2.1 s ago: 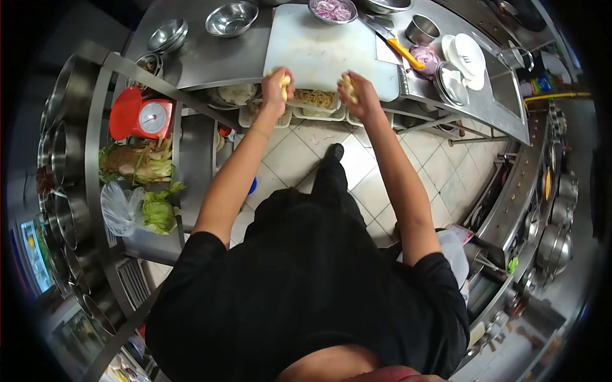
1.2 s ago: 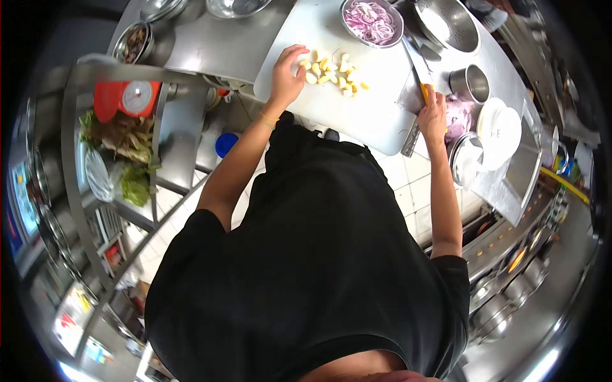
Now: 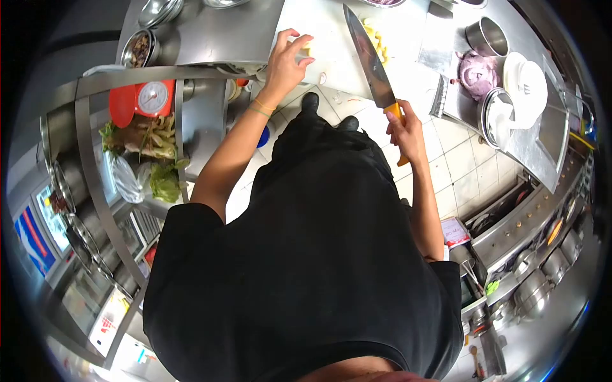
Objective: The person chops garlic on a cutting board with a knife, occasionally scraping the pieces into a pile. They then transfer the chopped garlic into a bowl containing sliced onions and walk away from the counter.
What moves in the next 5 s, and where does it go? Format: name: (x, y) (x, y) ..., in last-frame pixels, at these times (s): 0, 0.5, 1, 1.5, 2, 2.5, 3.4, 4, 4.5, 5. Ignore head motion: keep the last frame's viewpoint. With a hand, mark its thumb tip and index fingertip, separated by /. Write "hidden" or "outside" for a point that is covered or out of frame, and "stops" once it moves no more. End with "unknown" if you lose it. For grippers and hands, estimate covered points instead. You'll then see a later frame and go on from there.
yellow-handled chef's knife: (382, 92) (409, 117) (378, 106) (354, 92) (335, 83) (340, 81) (310, 80) (314, 86) (351, 63) (354, 61)
small portion of garlic: (305, 51) (311, 46) (302, 49) (309, 46) hidden hidden (324, 49) stops
left hand: (313, 58)/(314, 44) (332, 57)/(337, 54) (294, 6)/outside (303, 47)/(309, 35) outside (363, 24)/(379, 24) (259, 3)/outside (328, 36)/(335, 32) (284, 49)/(291, 38) (311, 46)/(322, 38)
right hand: (386, 109)/(390, 102) (414, 143)/(415, 133) (387, 128)/(381, 123) (354, 110)/(351, 111) (334, 94)/(333, 103) (347, 91)/(343, 99) (312, 93)/(314, 102) (313, 96)/(320, 101) (348, 80)/(355, 83) (354, 73)/(359, 65)

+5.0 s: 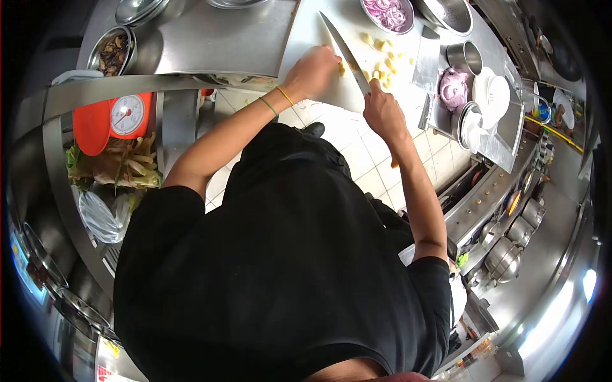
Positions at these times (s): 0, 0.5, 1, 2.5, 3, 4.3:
yellow-handled chef's knife: (362, 82) (349, 77) (337, 64) (360, 112) (337, 109) (428, 47)
left hand: (327, 65)/(340, 59) (326, 63)/(336, 60) (319, 63)/(329, 60) (327, 80)/(338, 49) (328, 78)/(340, 51) (392, 41)/(427, 21)
right hand: (369, 97)/(373, 89) (353, 88)/(359, 88) (337, 87)/(343, 84) (364, 117)/(356, 117) (342, 111)/(336, 112) (430, 53)/(423, 50)

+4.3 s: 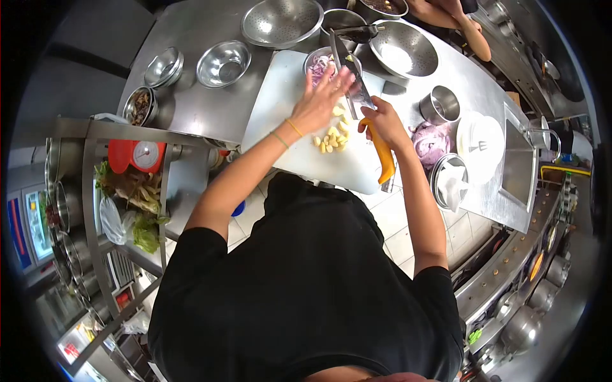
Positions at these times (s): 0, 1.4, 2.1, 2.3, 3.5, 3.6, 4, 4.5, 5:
yellow-handled chef's knife: (361, 99) (299, 169) (290, 169) (289, 170) (315, 167) (318, 175) (308, 205) (283, 171) (285, 173)
left hand: (331, 103)/(352, 73) (259, 111)/(265, 105) (319, 98)/(325, 95) (318, 119)/(325, 120) (277, 113)/(282, 106) (293, 103)/(303, 97) (276, 106)/(281, 101) (251, 115)/(257, 106) (303, 136)/(321, 131)
right hand: (362, 105)/(360, 104) (299, 172)/(301, 183) (293, 175)/(294, 187) (290, 175)/(293, 188) (317, 179)/(322, 181) (318, 186)/(324, 189) (315, 215)/(320, 218) (284, 173)/(290, 185) (286, 172)/(288, 184)

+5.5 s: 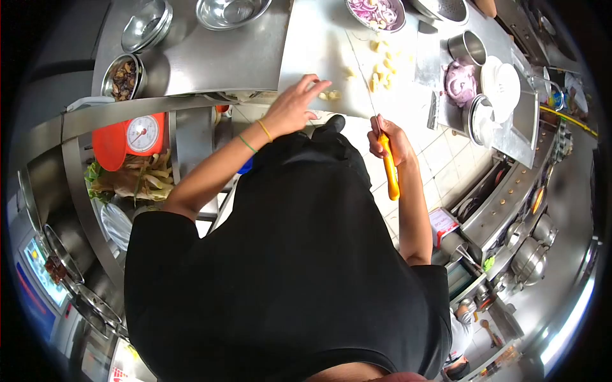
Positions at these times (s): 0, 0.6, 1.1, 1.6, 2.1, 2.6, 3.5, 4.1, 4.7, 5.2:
yellow-handled chef's knife: (374, 111) (386, 108) (358, 88) (347, 75) (354, 82) (346, 82) (371, 132) (365, 102) (434, 54) (471, 107)
small portion of garlic: (330, 95) (347, 85) (343, 81) (342, 79) (341, 76) (343, 79) (347, 84) (355, 51) (385, 10) (385, 10)
left hand: (314, 103)/(326, 77) (338, 87)/(347, 74) (335, 83)/(344, 74) (331, 76)/(340, 70) (313, 66)/(324, 55) (331, 91)/(358, 79) (344, 93)/(346, 59) (359, 61)/(362, 37) outside (480, 85)/(480, 82)
right hand: (381, 110)/(378, 130) (390, 118)/(391, 125) (363, 101)/(366, 97) (352, 91)/(356, 85) (357, 90)/(362, 85) (359, 100)/(368, 92) (376, 144)/(375, 139) (372, 112)/(368, 108) (434, 60)/(437, 51) (468, 119)/(472, 113)

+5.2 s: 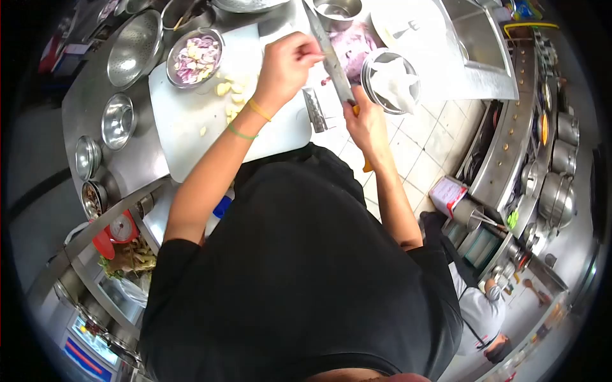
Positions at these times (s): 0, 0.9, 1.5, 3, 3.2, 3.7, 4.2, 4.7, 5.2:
yellow-handled chef's knife: (341, 84) (290, 117) (299, 149) (222, 163) (223, 162) (223, 167) (229, 143) (214, 130) (205, 126)
small portion of garlic: hidden hidden hidden hidden hidden (194, 143) (192, 137) (196, 129) (197, 127)
left hand: (320, 55)/(317, 52) (201, 126)/(202, 118) (234, 138)/(236, 130) (180, 96)/(185, 89) (215, 107)/(223, 103) (131, 99)/(130, 91) (184, 130)/(181, 122) (191, 126)/(190, 120) (191, 125)/(192, 121)
right hand: (344, 101)/(349, 90) (302, 135)/(303, 124) (297, 171)/(303, 165) (225, 166)/(240, 182) (225, 165)/(240, 180) (225, 164)/(236, 180) (235, 153)/(245, 161) (223, 136)/(220, 126) (220, 138)/(216, 130)

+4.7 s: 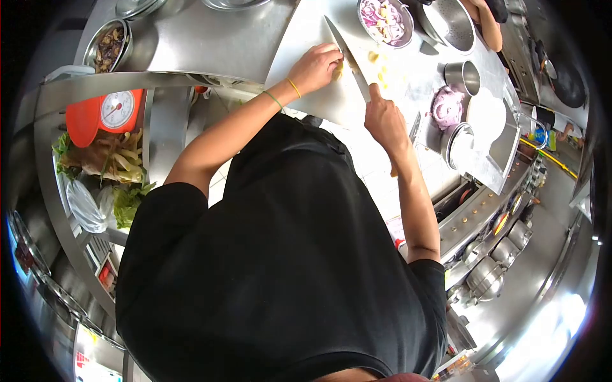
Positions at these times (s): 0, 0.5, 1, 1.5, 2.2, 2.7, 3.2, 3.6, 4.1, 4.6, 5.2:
yellow-handled chef's knife: (363, 88) (348, 74) (340, 74) (337, 84) (348, 91) (349, 86) (351, 89) (341, 91) (360, 122) (334, 114) (404, 75)
small portion of garlic: (338, 69) (338, 67) (330, 74) (327, 76) (328, 71) (328, 71) (328, 71) (328, 71) (328, 71) (328, 71) (390, 26)
left hand: (336, 62)/(341, 57) (334, 61)/(339, 59) (324, 75)/(330, 68) (320, 73)/(325, 70) (309, 96)/(342, 76) (287, 23)/outside (300, 27)/(338, 8) (312, 52)/(350, 35) (321, 54)/(341, 42) (319, 79)/(339, 61) (379, 17)/(396, 3)
right hand: (371, 101)/(373, 91) (354, 96)/(357, 87) (344, 92)/(350, 86) (340, 96)/(344, 89) (343, 97)/(343, 87) (355, 114)/(361, 95) (360, 116)/(368, 96) (350, 114)/(358, 102) (361, 135)/(358, 133) (337, 127)/(334, 121) (403, 90)/(406, 84)

